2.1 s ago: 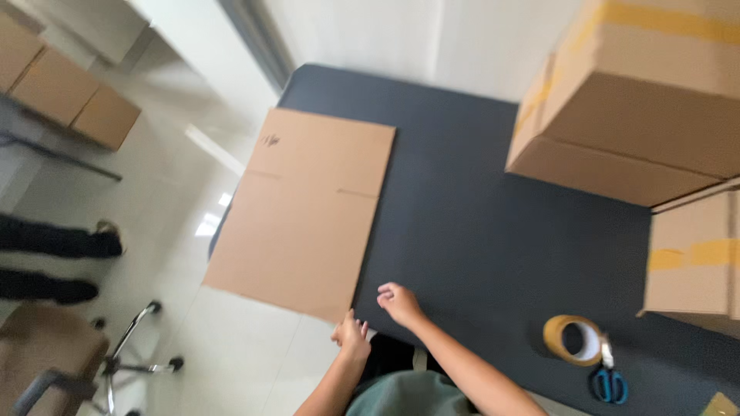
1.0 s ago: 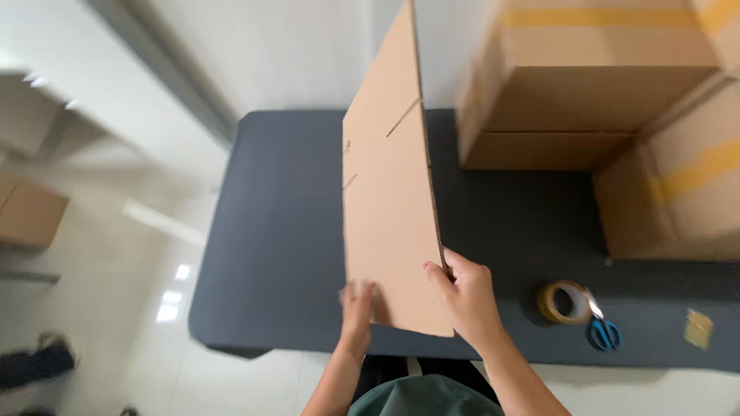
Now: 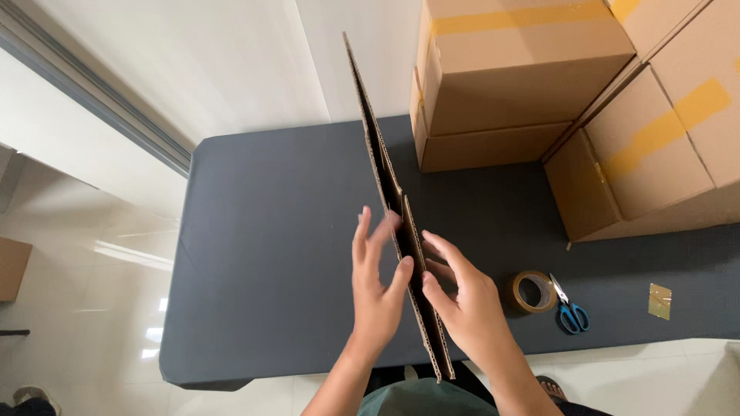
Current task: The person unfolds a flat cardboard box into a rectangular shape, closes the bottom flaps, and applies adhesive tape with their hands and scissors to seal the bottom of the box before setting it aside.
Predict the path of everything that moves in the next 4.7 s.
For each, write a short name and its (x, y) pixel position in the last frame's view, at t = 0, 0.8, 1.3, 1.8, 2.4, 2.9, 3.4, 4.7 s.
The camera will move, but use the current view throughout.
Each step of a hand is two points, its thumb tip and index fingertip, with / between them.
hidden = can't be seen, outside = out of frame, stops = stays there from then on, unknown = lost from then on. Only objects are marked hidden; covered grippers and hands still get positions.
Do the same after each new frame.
brown cardboard box: (395, 214) (363, 256) (351, 271) (367, 268) (354, 276) (347, 278) (371, 261) (365, 263)
left hand: (406, 258)/(396, 219) (445, 342)/(399, 354) (462, 339)/(417, 357) (460, 301)/(418, 313) (456, 343)/(434, 373) (462, 353)/(439, 349) (480, 338)/(454, 336) (290, 314)/(296, 275)
right hand: (425, 277)/(423, 235) (492, 249)/(477, 229) (478, 241)/(461, 220) (506, 232)/(494, 210) (466, 267)/(433, 236) (465, 242)/(442, 252) (492, 232)/(464, 236) (440, 258)/(417, 250)

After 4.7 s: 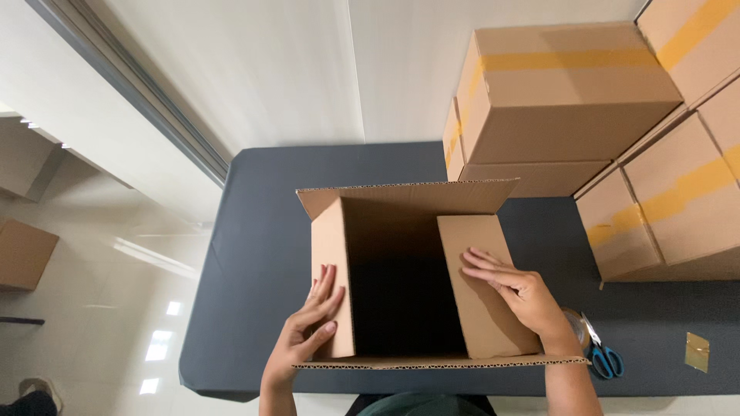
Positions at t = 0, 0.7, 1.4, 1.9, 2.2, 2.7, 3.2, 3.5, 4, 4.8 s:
brown cardboard box: (410, 280) (421, 286) (424, 304) (417, 283) (420, 286) (421, 294) (420, 290) stops
left hand: (337, 323)/(344, 285) (344, 309)/(377, 325) (381, 378)/(375, 320) (376, 294)/(356, 260) (467, 354)/(444, 296) (469, 357)/(438, 294) (406, 309)/(384, 270) (398, 309)/(387, 275) (449, 318)/(443, 276) (554, 323)/(540, 264)
right hand: (484, 282)/(462, 271) (539, 286)/(468, 292) (522, 292)/(470, 296) (467, 296)/(465, 273) (441, 281)/(456, 240) (453, 263)/(434, 248) (444, 286)/(431, 268) (443, 290)/(430, 272) (445, 290)/(441, 269) (577, 322)/(562, 302)

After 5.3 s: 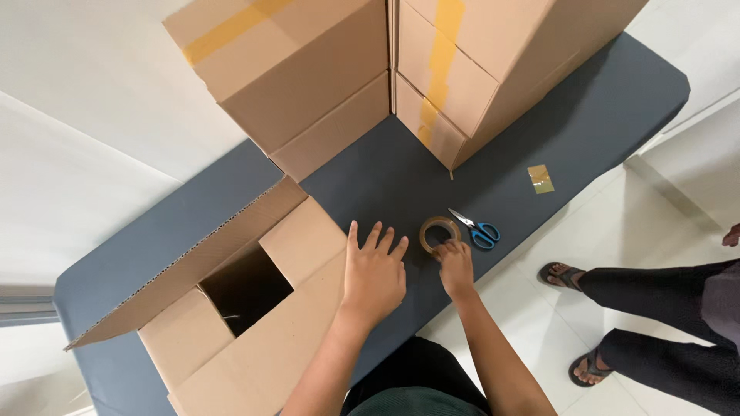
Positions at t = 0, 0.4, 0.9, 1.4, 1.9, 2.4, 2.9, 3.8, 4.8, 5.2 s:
brown cardboard box: (249, 312) (251, 312) (261, 315) (263, 315) (280, 307) (282, 301) (273, 315) (284, 307) stops
roll of tan packing tape: (439, 235) (413, 236) (309, 290) (287, 304) (289, 325) (240, 311) (213, 344) (212, 337) (212, 348) (221, 336)
left hand: (399, 266)/(406, 244) (401, 258)/(398, 231) (278, 316)/(273, 287) (156, 319)/(78, 297) (225, 353)/(223, 328) (217, 361)/(217, 339) (186, 382)/(187, 356) (164, 368)/(177, 360) (123, 412)/(135, 407) (148, 395)/(156, 391)
right hand: (440, 257)/(435, 251) (420, 246)/(422, 236) (330, 305)/(324, 294) (303, 323)/(300, 307) (314, 328)/(312, 330) (205, 294)/(240, 306) (166, 340)/(217, 337) (235, 344)/(196, 310) (230, 331)/(176, 343) (240, 327)/(192, 330)

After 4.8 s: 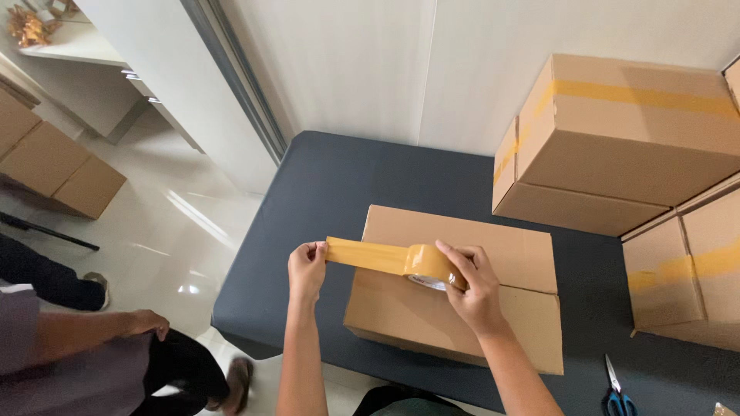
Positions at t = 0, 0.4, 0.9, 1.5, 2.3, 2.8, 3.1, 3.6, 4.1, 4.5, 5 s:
brown cardboard box: (457, 289) (457, 289) (458, 287) (459, 279) (467, 281) (471, 283) (470, 284) (464, 282) (453, 280) stops
roll of tan packing tape: (435, 267) (433, 264) (434, 264) (435, 263) (573, 292) (625, 307) (602, 311) (584, 309) (580, 305) (580, 305) (571, 309)
left hand: (324, 242)/(327, 246) (331, 247)/(333, 249) (363, 264)/(364, 267) (363, 252)/(335, 227) (414, 302)/(408, 234) (411, 298)/(401, 220) (410, 295)/(401, 219) (409, 279)/(371, 241) (587, 348)/(560, 289) (574, 338)/(566, 280) (565, 337)/(558, 292)
right hand: (452, 269)/(438, 244) (447, 272)/(437, 244) (443, 268)/(436, 244) (456, 273)/(436, 242) (595, 297)/(579, 270) (630, 300)/(627, 278) (624, 318)/(608, 284) (583, 309)/(583, 282) (588, 304)/(577, 281) (574, 301)/(582, 280) (569, 322)/(580, 282)

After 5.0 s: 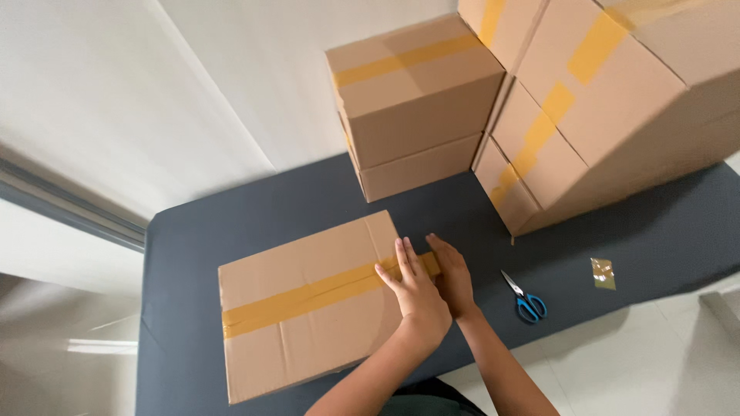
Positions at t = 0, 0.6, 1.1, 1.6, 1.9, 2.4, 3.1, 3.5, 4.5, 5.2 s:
roll of tan packing tape: (430, 265) (440, 264) (440, 263) (440, 263) (440, 263) (440, 263) (482, 230) (490, 235) stops
blue-handled scissors: (526, 300) (526, 300) (525, 296) (494, 304) (475, 288) (473, 273) (524, 267) (483, 301) (477, 278) (480, 279)
left hand: (433, 293)/(413, 257) (448, 307)/(439, 263) (485, 357)/(488, 333) (458, 373)/(459, 378) (458, 363)/(469, 361) (426, 234)/(431, 229) (471, 227)/(474, 221) (476, 227)/(483, 223) stops
right hand: (440, 273)/(428, 238) (440, 272)/(447, 254) (520, 310)/(533, 297) (493, 310)/(484, 319) (468, 287)/(465, 285) (454, 259)/(457, 266) (502, 264)/(511, 258) (472, 303)/(475, 316) (467, 284)/(476, 300) (470, 283)/(478, 301)

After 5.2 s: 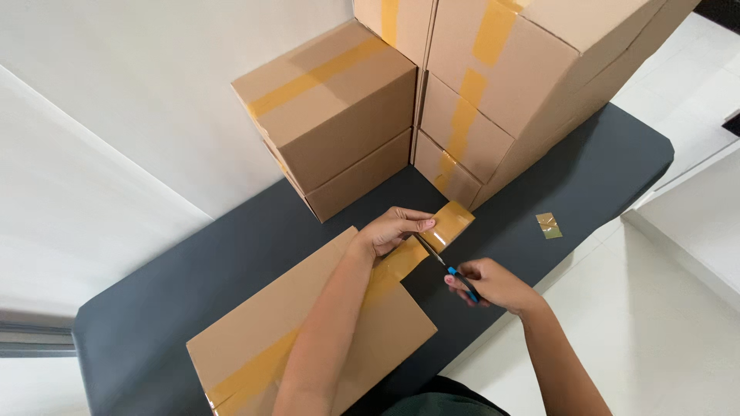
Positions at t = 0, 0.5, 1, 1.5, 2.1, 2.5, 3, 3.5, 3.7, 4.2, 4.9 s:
brown cardboard box: (310, 333) (310, 333) (310, 333) (310, 333) (310, 333) (308, 345) (311, 344) (305, 347) (303, 345) (281, 332) (301, 328)
roll of tan packing tape: (447, 225) (448, 227) (454, 244) (427, 289) (433, 324) stops
blue-handled scissors: (451, 272) (441, 281) (451, 285) (461, 289) stops
left hand: (433, 223)/(436, 215) (447, 224)/(445, 216) (471, 261)/(469, 270) (442, 310)/(440, 307) (479, 355)/(474, 352) (362, 335)/(315, 310) (408, 313)/(368, 274) (315, 338)/(272, 326) (214, 389)/(204, 388) outside outside
right hand: (443, 279)/(455, 292) (437, 287)/(445, 301) (452, 289)/(458, 288) (467, 248)/(462, 248) (408, 254)/(406, 260) (393, 274)/(393, 281) (405, 284)/(409, 271) (382, 290)/(370, 273) (377, 288)/(366, 258) (408, 271)/(382, 256) (414, 268)/(405, 278)

